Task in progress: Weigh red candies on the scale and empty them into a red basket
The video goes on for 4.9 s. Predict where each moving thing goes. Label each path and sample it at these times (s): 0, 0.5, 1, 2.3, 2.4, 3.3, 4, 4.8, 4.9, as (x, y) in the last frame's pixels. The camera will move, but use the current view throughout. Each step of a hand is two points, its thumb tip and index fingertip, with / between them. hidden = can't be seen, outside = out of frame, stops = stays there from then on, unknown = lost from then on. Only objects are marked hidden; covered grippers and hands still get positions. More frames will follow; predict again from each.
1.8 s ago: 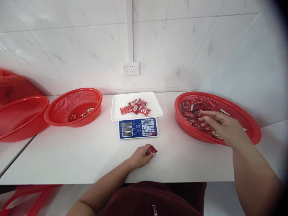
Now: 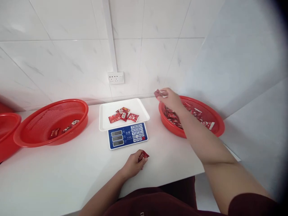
red candy packet with white label: hidden hidden hidden hidden hidden hidden hidden (168, 108) (159, 108)
right hand: (158, 98)/(159, 92) (188, 118)/(186, 115) (180, 126)/(178, 123) (185, 115)/(186, 117) (186, 115)/(188, 119) (183, 120)/(182, 121) (177, 121)/(177, 120) (169, 109)/(166, 107) (161, 110)/(157, 108)

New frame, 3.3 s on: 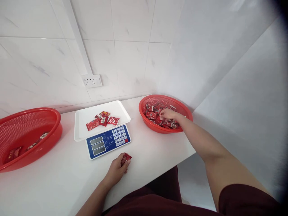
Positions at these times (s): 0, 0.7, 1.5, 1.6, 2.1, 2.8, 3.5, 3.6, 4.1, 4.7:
red candy packet with white label: hidden hidden (145, 108) (137, 110) (113, 111) (114, 115) stops
right hand: (161, 117)/(160, 118) (156, 119)/(156, 118) (146, 110)/(143, 108) (139, 111)/(136, 110) (115, 110)/(112, 109) (131, 149)/(131, 151) (127, 159)/(131, 162) (128, 158)/(133, 161) (129, 157)/(133, 159) (128, 157)/(130, 162)

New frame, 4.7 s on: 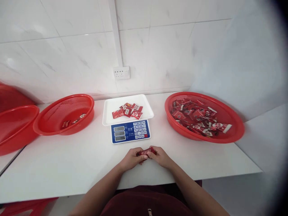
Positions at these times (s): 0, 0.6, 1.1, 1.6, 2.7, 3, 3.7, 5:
dark red candy packet: (147, 152) (161, 142) hidden hidden hidden hidden hidden hidden
long red KitKat packet with white end: (222, 127) (222, 127) hidden hidden (205, 110) (204, 111) hidden hidden
left hand: (147, 156)/(144, 158) (145, 149)/(144, 156) (146, 152)/(145, 157) stops
right hand: (146, 151)/(147, 156) (167, 140)/(160, 143) (196, 122)/(194, 121) (185, 113)/(177, 101) (201, 115)/(205, 116) (199, 114)/(208, 118) (210, 135)/(199, 121) (199, 115)/(197, 104)

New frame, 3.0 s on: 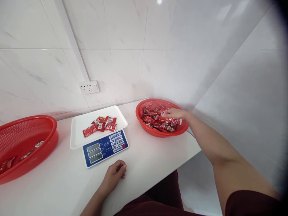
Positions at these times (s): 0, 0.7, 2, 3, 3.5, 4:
left hand: (127, 165)/(125, 170) (126, 166)/(126, 171) (127, 166)/(126, 171) (127, 167)/(126, 171) (126, 168)/(127, 171) (123, 174)/(128, 173)
right hand: (162, 117)/(168, 119) (173, 132)/(165, 122) (162, 118)/(160, 109) (159, 116)/(157, 112) (153, 115)/(149, 111) (118, 168)/(114, 169)

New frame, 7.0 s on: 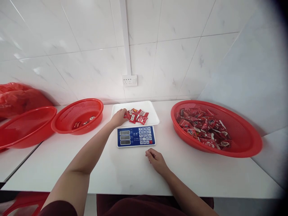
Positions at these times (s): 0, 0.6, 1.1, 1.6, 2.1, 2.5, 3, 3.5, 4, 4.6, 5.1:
bright red candy packet: (127, 115) (135, 105) (137, 107) stops
red candy packet with round white emblem: hidden hidden hidden (129, 111) (136, 121) (139, 127) (139, 130) (143, 110) (140, 110) (130, 113) (130, 113)
red KitKat packet: (142, 120) (142, 120) (142, 120) (142, 120) (142, 120) (142, 120) (142, 120) (142, 120) (142, 120) (142, 119) (145, 110)
left hand: (127, 119)/(127, 115) (137, 106)/(134, 104) (132, 106)/(133, 105) (130, 113)/(130, 109) (136, 121)/(132, 120) (139, 126)/(138, 125) (136, 126)/(137, 127) (144, 156)/(147, 156) (146, 164)/(149, 163) stops
right hand: (146, 151)/(147, 157) (146, 152)/(146, 158) (146, 153)/(146, 159) (145, 153)/(146, 159) (147, 127)/(146, 122) (141, 128)/(141, 129) (142, 129)/(139, 129) (145, 110)/(144, 109) (143, 109)/(142, 109) (142, 124)/(140, 118) (146, 113)/(142, 108)

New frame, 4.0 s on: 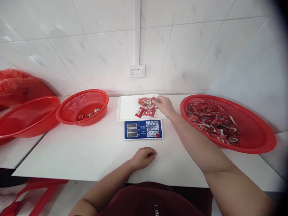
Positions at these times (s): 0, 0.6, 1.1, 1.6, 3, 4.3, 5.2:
red candy packet with round white emblem: (149, 103) (137, 105) stops
red KitKat packet: (149, 113) (150, 112) (155, 102) (155, 101) (146, 112) stops
slim red candy packet: hidden hidden hidden hidden hidden (212, 124) (156, 102)
right hand: (152, 101)/(152, 101) (150, 117)/(148, 111) (156, 106)/(151, 100) (155, 104)/(151, 98) (154, 108)/(153, 105) (210, 128)/(207, 123) (159, 102)/(156, 101)

